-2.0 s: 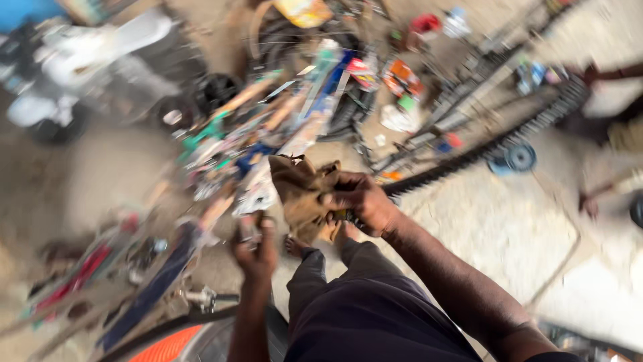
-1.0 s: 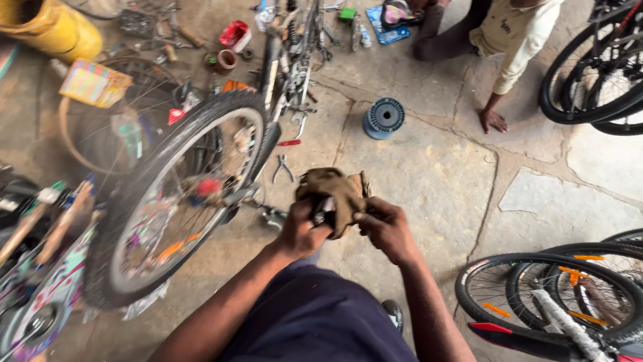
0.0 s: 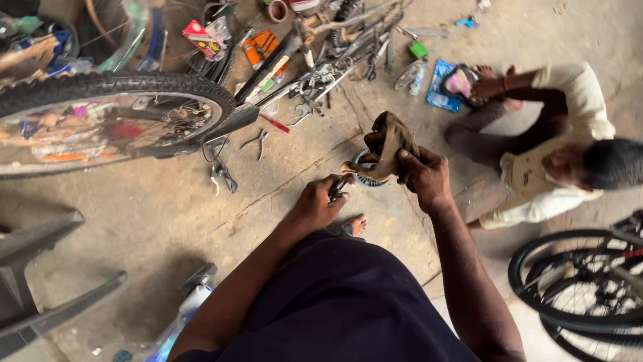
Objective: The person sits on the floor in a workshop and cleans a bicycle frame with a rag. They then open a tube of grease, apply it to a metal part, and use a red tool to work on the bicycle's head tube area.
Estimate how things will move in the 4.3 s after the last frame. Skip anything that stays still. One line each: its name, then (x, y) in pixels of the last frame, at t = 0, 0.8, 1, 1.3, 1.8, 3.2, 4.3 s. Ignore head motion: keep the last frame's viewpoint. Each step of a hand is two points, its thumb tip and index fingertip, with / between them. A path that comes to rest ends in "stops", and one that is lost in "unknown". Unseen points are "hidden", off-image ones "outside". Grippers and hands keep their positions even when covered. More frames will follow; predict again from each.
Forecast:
brown rag: (388, 147) (365, 105) (358, 114) (359, 109) (432, 68) (397, 127) outside
blue carton with plastic-wrapped part: (417, 77) (417, 77) (417, 77) (417, 77) (417, 77) (417, 77) outside
bunch of pliers and wrench: (339, 187) (325, 133) (330, 125) (346, 137) (414, 98) (384, 129) hidden
small yellow box: hidden hidden hidden hidden hidden (415, 110) outside
left hand: (345, 195)/(344, 179) (335, 140)/(330, 135) (352, 134)/(345, 122) (372, 124)/(367, 113) (429, 80)/(422, 85) (399, 137)/(397, 129) outside
right hand: (402, 152)/(396, 154) (382, 109)/(380, 116) (374, 117)/(371, 122) (370, 117)/(357, 115) (452, 82)/(448, 89) (409, 96)/(408, 102) outside

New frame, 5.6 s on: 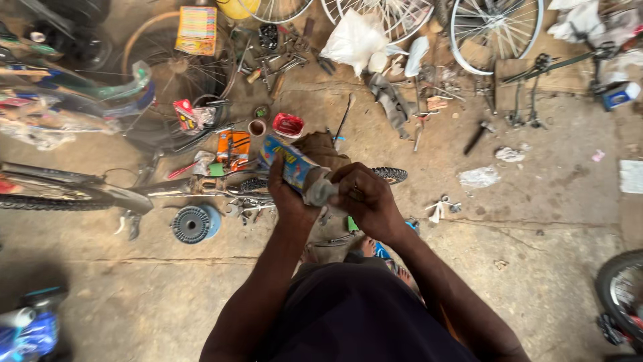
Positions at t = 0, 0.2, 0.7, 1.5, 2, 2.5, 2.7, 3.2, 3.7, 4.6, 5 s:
brown rag: (321, 151) (321, 153) (310, 173) (337, 174) (378, 149) (367, 154) (361, 158) (350, 152) (355, 150) (357, 143) (360, 152)
blue carton with plastic-wrapped part: (291, 168) (301, 169) (290, 186) (327, 194) (349, 179) (349, 180) (343, 181) (331, 182) (335, 181) (339, 176) (343, 181)
bunch of pliers and wrench: hidden hidden hidden (352, 256) (399, 240) (388, 248) (382, 248) (377, 247) (382, 247) (388, 240) (389, 247)
left hand: (276, 156)/(292, 149) (280, 162)/(298, 151) (264, 181)/(286, 171) (304, 192)/(330, 177) (341, 177)/(368, 160) (334, 182)/(359, 171) (331, 181)/(351, 171) (319, 181)/(346, 167) (323, 182)/(347, 167) (327, 183)/(351, 163) (333, 188)/(360, 143)
right hand: (335, 196)/(346, 194) (337, 184)/(339, 184) (296, 238)/(295, 196) (348, 195)/(360, 180) (400, 182)/(417, 163) (378, 189)/(396, 169) (374, 190)/(381, 161) (367, 197)/(363, 176) (371, 184)/(371, 179) (380, 192)/(365, 161) (387, 185)/(381, 157)

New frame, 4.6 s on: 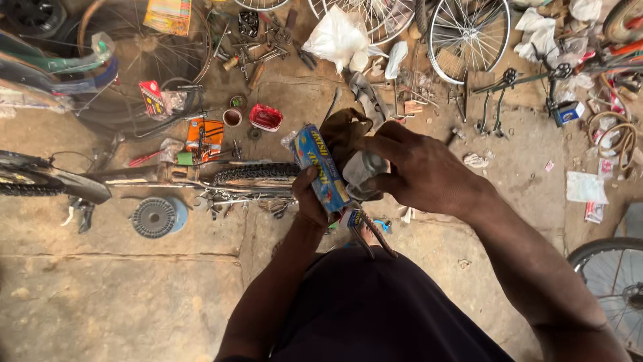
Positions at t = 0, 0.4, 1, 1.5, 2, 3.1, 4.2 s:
brown rag: (344, 133) (349, 140) (347, 139) (352, 140) (349, 126) (503, 110) (456, 29)
blue carton with plastic-wrapped part: (320, 168) (327, 172) (321, 174) (323, 167) (335, 155) (479, 128) (434, 29)
bunch of pliers and wrench: (370, 231) (373, 236) (370, 237) (373, 234) hidden (514, 184) (461, 80)
small yellow box: hidden hidden (424, 175) (464, 188) hidden hidden hidden
left hand: (312, 171)/(337, 153) (321, 175)/(348, 131) (314, 170)/(343, 137) (318, 167)/(350, 153) (336, 154)/(348, 148) (484, 122)/(490, 121) (442, 27)/(441, 30)
right hand: (368, 181)/(355, 147) (377, 172)/(373, 143) (401, 151)/(386, 131) (466, 160)/(446, 154) (372, 189)/(382, 178) (534, 134)/(540, 118) (468, 35)/(454, 26)

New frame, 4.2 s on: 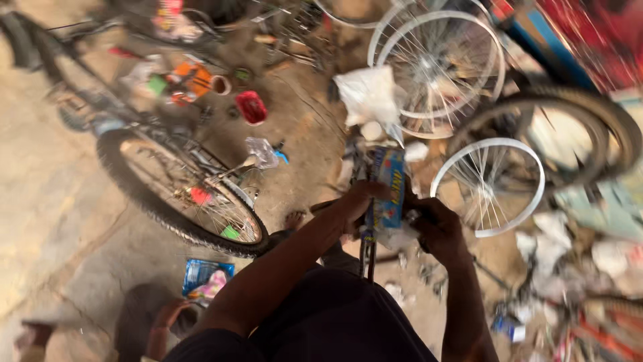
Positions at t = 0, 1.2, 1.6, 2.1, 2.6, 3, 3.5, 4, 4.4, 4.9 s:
brown rag: (410, 206) (336, 21) outside outside outside outside outside outside outside outside
blue carton with plastic-wrapped part: (390, 188) (349, 61) (241, 46) (185, 105) (199, 120) (186, 110) outside (161, 41) (212, 96) (217, 116)
bunch of pliers and wrench: (367, 256) (353, 141) (287, 96) (242, 142) (246, 155) (238, 147) (201, 45) (206, 91) (239, 142) (238, 160)
small yellow box: hidden hidden (406, 2) (394, 5) hidden hidden hidden hidden hidden (240, 5)
left hand: (392, 195)/(399, 193) (350, 58)/(359, 62) (243, 40)/(252, 37) (185, 101)/(196, 97) (199, 119)/(207, 112) (188, 107)/(202, 105) outside/(189, 10) (169, 41)/(181, 47) (214, 88)/(228, 95) (215, 109)/(224, 114)
right hand: (414, 221)/(411, 202) (384, 73)/(373, 65) outside (364, 4)/(372, 4) (370, 25)/(355, 38) (347, 18)/(343, 19) outside outside outside/(228, 4) (218, 9)/(217, 15)

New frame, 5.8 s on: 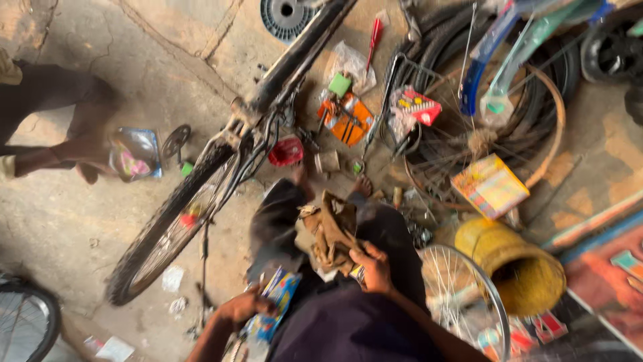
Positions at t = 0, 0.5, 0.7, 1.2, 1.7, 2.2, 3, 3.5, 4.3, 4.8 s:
brown rag: (328, 233) (369, 63) (360, 77) (352, 88) stops
blue carton with plastic-wrapped part: (271, 305) (306, 137) (312, 99) (324, 89) stops
bunch of pliers and wrench: (236, 347) (281, 182) (293, 140) (309, 101) (310, 96) stops
small yellow box: (358, 271) (367, 181) (370, 152) (376, 93) stops
blue plastic spool: (289, 15) (289, 15) (289, 15) (289, 15) (289, 15) (289, 15) (270, 8) (312, 67) (347, 207) (337, 203)
brown cylindrical cup: (328, 162) (328, 162) (328, 162) (328, 162) (322, 159) (349, 40) (351, 48) stops
black upside-down bicycle: (256, 121) (256, 121) (256, 121) (256, 121) (231, 101) (243, 107) (239, 117) (240, 99) (235, 104) (246, 110)
left hand: (272, 314)/(275, 318) (299, 150)/(305, 146) (311, 106)/(311, 104) (310, 89)/(308, 77) (295, 76)/(291, 65) (299, 74)/(295, 69) (303, 66)/(298, 56) (303, 65)/(298, 60) (300, 77)/(296, 71) (298, 76)/(294, 69)
right hand: (354, 250)/(348, 243) (370, 76)/(377, 65) (366, 92)/(368, 77) (344, 124)/(344, 122) (330, 166)/(327, 163) (351, 47)/(347, 44) outside (341, 51)/(340, 40) (349, 205)/(344, 200) (340, 181)/(337, 178)

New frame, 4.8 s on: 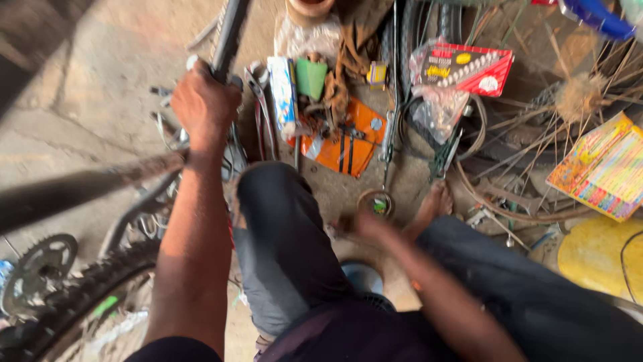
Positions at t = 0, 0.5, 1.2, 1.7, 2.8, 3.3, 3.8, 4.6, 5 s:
brown rag: (350, 62) (350, 62) (345, 53) (276, 40) (88, 105) (204, 32) (246, 83) (81, 127) (172, 125)
small round tin with green contents: (376, 204) (364, 201) (351, 198) stops
black upside-down bicycle: (131, 176) (96, 175) (61, 142) (61, 142) (10, 147) (35, 103) (44, 91) (6, 108) (19, 97)
left hand: (221, 83)/(210, 73) (232, 89)/(201, 58) (294, 107)/(282, 85) (282, 121)/(265, 98) unknown
right hand: (349, 231)/(342, 226) (364, 190)/(373, 191) (327, 82)/(325, 87) (238, 297)/(288, 277) (67, 212)/(29, 205) (167, 55)/(151, 52) (202, 101)/(215, 62) outside (63, 124)/(8, 130)

